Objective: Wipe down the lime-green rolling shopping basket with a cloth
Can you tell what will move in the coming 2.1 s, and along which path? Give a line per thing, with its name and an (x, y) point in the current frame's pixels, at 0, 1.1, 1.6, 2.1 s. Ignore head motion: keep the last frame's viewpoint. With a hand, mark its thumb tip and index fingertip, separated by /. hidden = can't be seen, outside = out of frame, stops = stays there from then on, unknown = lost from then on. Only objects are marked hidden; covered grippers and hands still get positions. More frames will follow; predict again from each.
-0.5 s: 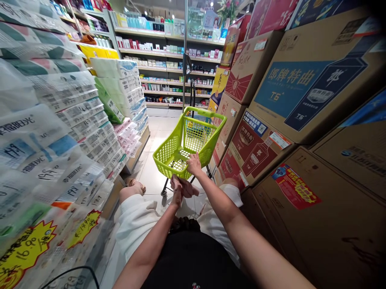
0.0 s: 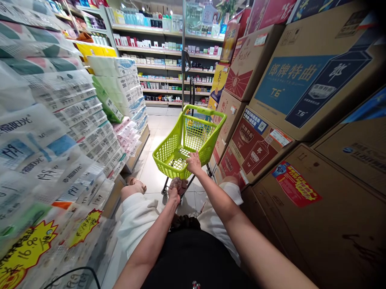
small pinkish-brown cloth: (180, 186) hidden (174, 181) (175, 183)

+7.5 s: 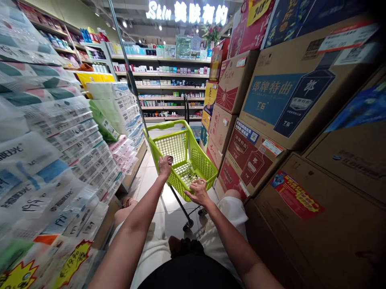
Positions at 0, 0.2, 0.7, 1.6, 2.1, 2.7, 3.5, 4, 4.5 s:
small pinkish-brown cloth: (169, 161) (176, 171) (166, 161) (144, 146) (146, 147) (159, 159) (177, 180) (191, 195) (181, 190)
left hand: (168, 165)/(171, 158) (171, 172)/(178, 165) (167, 164)/(168, 157) (148, 147)/(142, 143) (149, 148)/(144, 145) (162, 159)/(160, 156) (180, 181)/(177, 177) (190, 200)/(196, 192) (184, 188)/(180, 185)
right hand: (184, 191)/(191, 193) (186, 191)/(193, 194) (188, 194)/(194, 195) (194, 195)/(198, 196) (189, 182)/(188, 185) (187, 186)/(187, 188) (198, 169)/(187, 175) (198, 167)/(188, 174) (195, 168)/(188, 176)

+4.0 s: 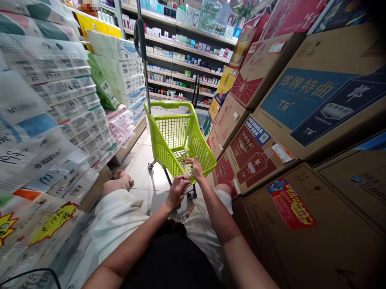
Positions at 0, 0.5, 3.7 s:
small pinkish-brown cloth: (183, 181) (174, 175) (159, 158)
left hand: (181, 186)/(188, 180) (177, 173)/(174, 169) (160, 154)/(157, 154)
right hand: (196, 156)/(184, 160) (193, 156)/(183, 162) (168, 169)/(172, 160)

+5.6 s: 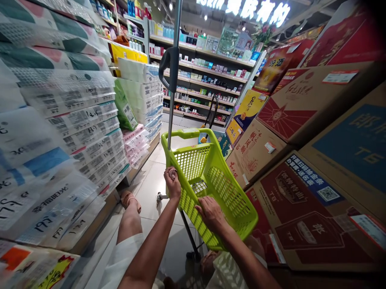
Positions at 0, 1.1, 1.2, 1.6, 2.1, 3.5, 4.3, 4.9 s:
lime-green rolling shopping basket: (206, 185) (210, 182) (210, 182) (210, 182) (212, 181) (211, 178) (205, 174) (200, 175)
small pinkish-brown cloth: (172, 173) (184, 200) (185, 203) (197, 212) (209, 192) (192, 169) (191, 170) (170, 143)
right hand: (196, 204)/(196, 202) (214, 206)/(202, 203) (216, 206)/(204, 204) (235, 210)/(218, 205) (248, 217)/(230, 210) (217, 206)/(211, 202) (213, 205)/(218, 205) (209, 207)/(208, 212)

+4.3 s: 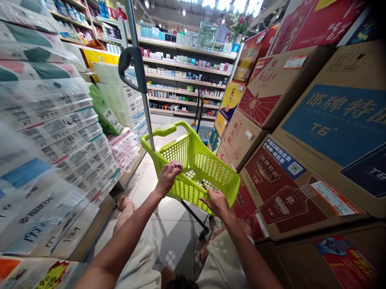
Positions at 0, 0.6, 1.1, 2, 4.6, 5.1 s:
lime-green rolling shopping basket: (191, 169) (186, 170) (184, 177) (178, 201) (175, 196) (176, 201)
small pinkish-brown cloth: (177, 166) (153, 143) (148, 145) (148, 149) (166, 171) (161, 167)
left hand: (170, 172)/(180, 169) (153, 150)/(159, 146) (152, 149)/(156, 147) (156, 151)/(164, 149) (171, 174)/(172, 176) (167, 172)/(167, 174)
right hand: (200, 196)/(206, 196) (196, 198)/(197, 203) (182, 210)/(184, 215) (195, 156)/(198, 146) stops

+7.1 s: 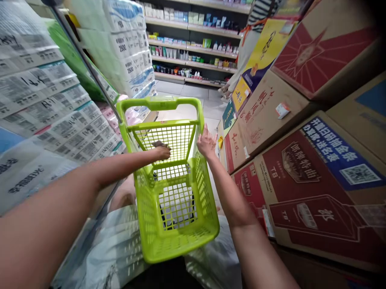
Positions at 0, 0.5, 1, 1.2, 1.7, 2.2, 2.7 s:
small pinkish-brown cloth: hidden hidden (180, 141) (170, 134) (152, 122) (148, 118) (133, 159)
right hand: (200, 136)/(204, 120) (199, 136)/(203, 120) (198, 136)/(202, 122) (200, 135)/(204, 121) (199, 137)/(203, 122) (199, 136)/(203, 122) (200, 141)/(203, 128)

